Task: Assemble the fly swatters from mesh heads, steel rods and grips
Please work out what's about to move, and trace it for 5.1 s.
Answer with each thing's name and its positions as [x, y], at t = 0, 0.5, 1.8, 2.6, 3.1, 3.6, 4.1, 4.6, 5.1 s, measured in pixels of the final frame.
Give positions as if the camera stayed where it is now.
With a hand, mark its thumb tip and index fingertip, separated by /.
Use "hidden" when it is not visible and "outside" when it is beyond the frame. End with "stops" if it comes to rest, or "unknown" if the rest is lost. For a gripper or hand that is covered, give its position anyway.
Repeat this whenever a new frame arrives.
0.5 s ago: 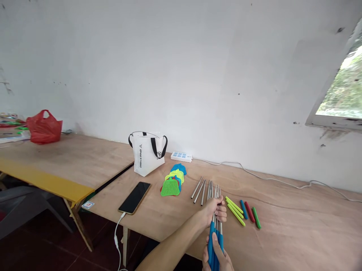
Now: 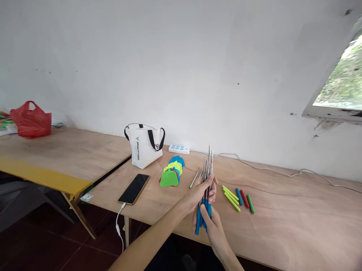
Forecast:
bunch of steel rods: [208, 175] [198, 183] [177, 172] [188, 184] [199, 185] [200, 180] [198, 190] [198, 200] [192, 192]
bunch of blue grips: [204, 215] [197, 208] [196, 228] [201, 229] [209, 228] [215, 226] [216, 215] [214, 216] [209, 217]
steel rod with blue grip: hidden hidden [175, 185] [189, 200] [198, 204] [202, 198] [202, 192] [199, 191] [199, 191]
left hand: [215, 175]/[216, 184] [204, 189]/[207, 195] [180, 160]/[180, 167] [190, 168]/[190, 180] [202, 169]/[202, 182] [203, 164]/[202, 175] [199, 170]/[201, 181] [192, 170]/[200, 180] [199, 176]/[197, 185]
right hand: [201, 203]/[198, 215] [192, 209]/[193, 196] [190, 221]/[184, 226] [196, 215]/[188, 231] unknown

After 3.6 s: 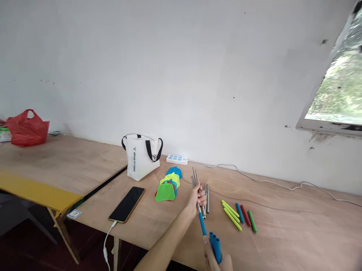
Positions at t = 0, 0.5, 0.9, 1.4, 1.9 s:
bunch of steel rods: [199, 193] [197, 205] [196, 216] [190, 207] hidden
bunch of blue grips: [215, 248] [216, 234] [214, 236] [208, 236] [209, 231]
steel rod with blue grip: [201, 215] [201, 207] [197, 206] stops
left hand: [201, 176]/[201, 188] [198, 182]/[200, 195] [190, 183]/[198, 194] [197, 189]/[195, 199] unknown
right hand: [203, 234]/[209, 258] [213, 224]/[204, 236] [207, 223]/[202, 238] [199, 225]/[199, 242] [199, 223]/[204, 243]

